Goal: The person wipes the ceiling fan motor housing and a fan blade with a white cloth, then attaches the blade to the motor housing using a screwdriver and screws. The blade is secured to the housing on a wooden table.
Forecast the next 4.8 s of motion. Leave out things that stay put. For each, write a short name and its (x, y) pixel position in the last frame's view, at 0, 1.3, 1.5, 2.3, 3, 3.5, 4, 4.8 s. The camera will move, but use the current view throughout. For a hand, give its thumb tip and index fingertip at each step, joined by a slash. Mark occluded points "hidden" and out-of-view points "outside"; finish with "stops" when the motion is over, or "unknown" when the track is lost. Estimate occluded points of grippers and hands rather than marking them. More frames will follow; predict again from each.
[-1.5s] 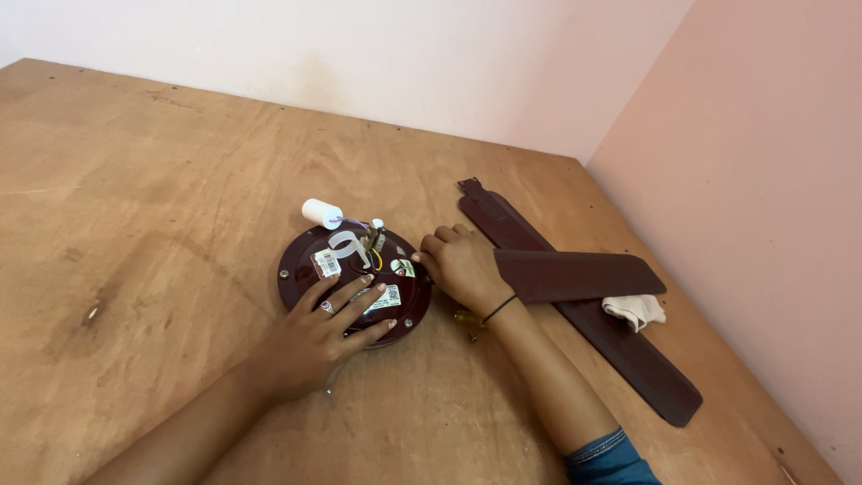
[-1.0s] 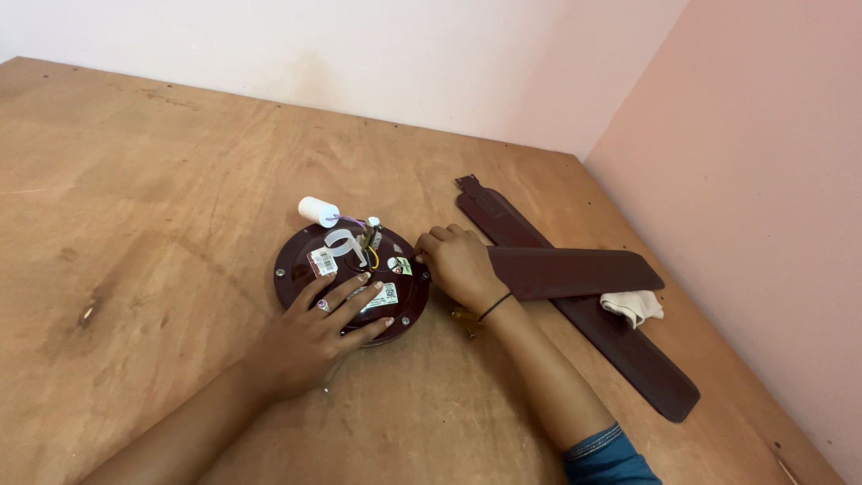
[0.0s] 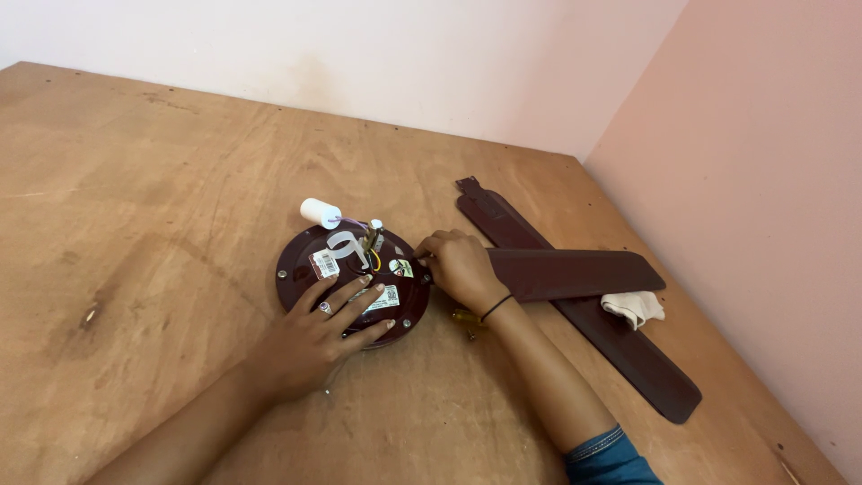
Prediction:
yellow-handled screwdriver: (471, 319) (471, 319) (471, 319) (471, 319) (471, 319) (471, 319) (471, 319) (498, 326)
right hand: (424, 260)/(418, 256) (422, 275)/(438, 271) (427, 280)/(421, 271) (425, 257)/(441, 266) (422, 262)/(424, 259) (424, 252)/(432, 253) (498, 325)/(505, 321) (508, 330)/(499, 320)

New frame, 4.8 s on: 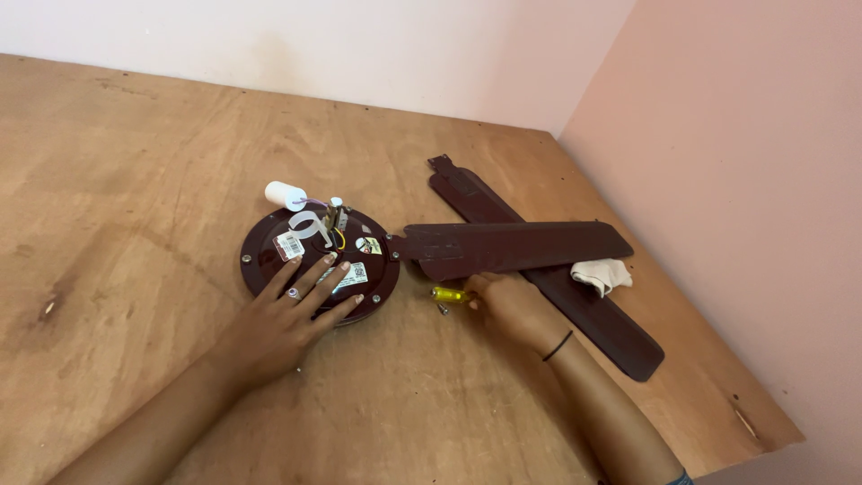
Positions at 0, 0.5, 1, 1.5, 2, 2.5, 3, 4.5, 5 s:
yellow-handled screwdriver: (461, 296) (430, 201) (421, 204) (428, 199) (410, 203) (411, 202) stops
left hand: (316, 329)/(357, 291) (318, 328)/(357, 293) (347, 337)/(358, 290) (418, 222)/(422, 175) (412, 199)/(411, 183) (414, 202)/(413, 186) (413, 206)/(420, 159) (422, 213)/(424, 169) (417, 212)/(427, 169)
right hand: (476, 301)/(468, 292) (432, 211)/(417, 201) (421, 213)/(408, 194) (423, 217)/(412, 196) (407, 223)/(394, 208) (403, 229)/(401, 208) (403, 236)/(396, 219) (407, 230)/(401, 226) (408, 223)/(394, 216)

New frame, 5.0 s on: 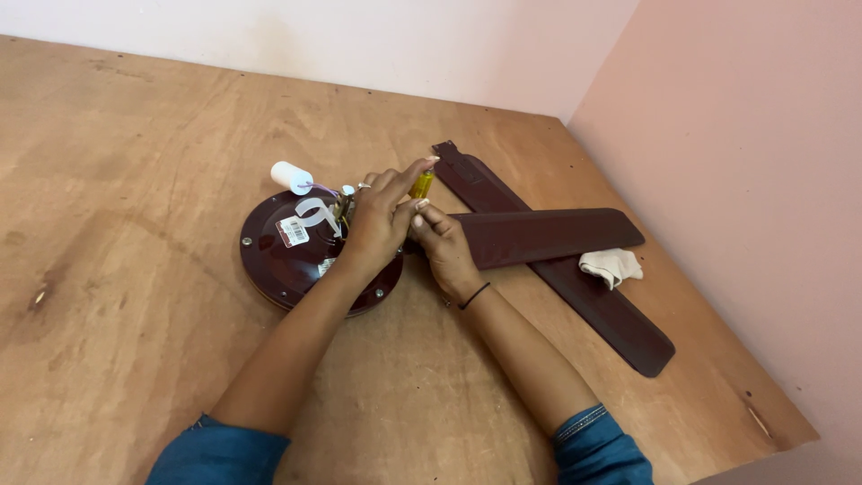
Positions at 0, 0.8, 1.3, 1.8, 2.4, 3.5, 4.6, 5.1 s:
yellow-handled screwdriver: (419, 194) (416, 194) (419, 193) (419, 193) (413, 194) (424, 186) (430, 179) (416, 177)
left hand: (419, 201)/(430, 156) (416, 200)/(426, 158) (414, 200)/(428, 157) (414, 201)/(428, 158) (416, 201)/(425, 159) (434, 190)/(435, 161) (431, 188)/(436, 137) (422, 185)/(412, 133)
right hand: (410, 212)/(396, 204) (409, 218)/(397, 204) (407, 217)/(399, 209) (407, 218)/(395, 206) (409, 218)/(392, 204) (408, 217)/(396, 204) (413, 202)/(399, 191) (405, 195)/(391, 191)

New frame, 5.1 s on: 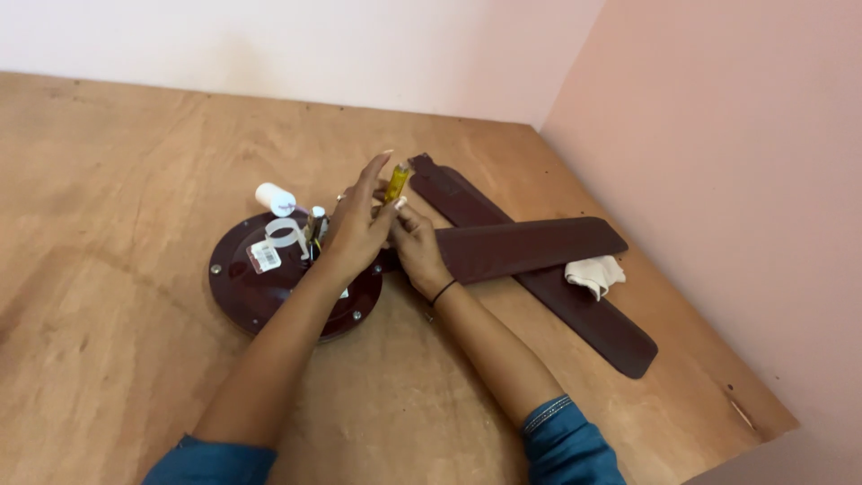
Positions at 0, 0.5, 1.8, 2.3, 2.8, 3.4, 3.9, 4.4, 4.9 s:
left hand: (400, 202)/(386, 151) (396, 207)/(391, 157) (397, 205)/(394, 159) (391, 201)/(394, 160) (395, 205)/(393, 168) (386, 202)/(393, 161) (399, 201)/(398, 158) stops
right hand: (384, 212)/(370, 209) (383, 218)/(379, 198) (386, 220)/(379, 212) (387, 217)/(375, 209) (383, 223)/(374, 215) (386, 223)/(375, 208) (383, 223)/(375, 218) (385, 222)/(383, 190) (386, 221)/(376, 204)

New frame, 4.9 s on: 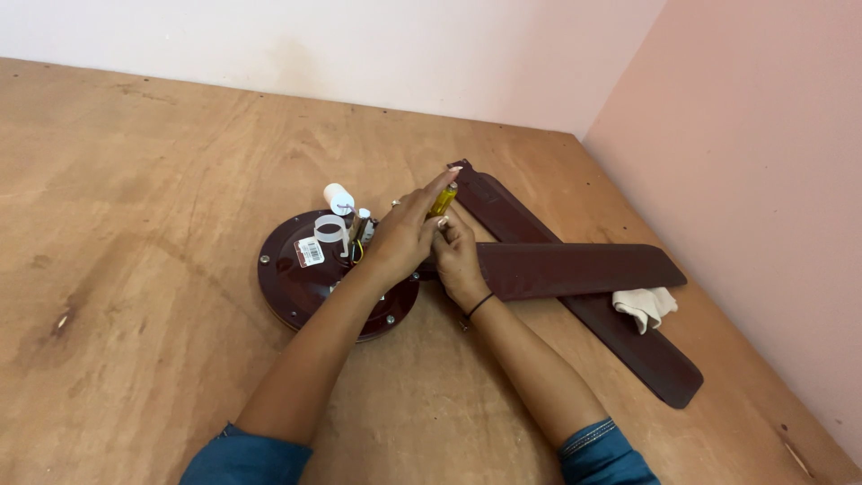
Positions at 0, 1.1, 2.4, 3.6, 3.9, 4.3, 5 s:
left hand: (441, 221)/(451, 169) (451, 216)/(431, 168) (442, 219)/(430, 191) (439, 208)/(435, 157) (437, 213)/(445, 169) (440, 205)/(445, 172) (467, 191)/(456, 185)
right hand: (428, 228)/(418, 211) (429, 222)/(428, 192) (437, 217)/(441, 192) (419, 224)/(411, 223) (422, 227)/(413, 220) (419, 228)/(412, 213) (420, 234)/(417, 229)

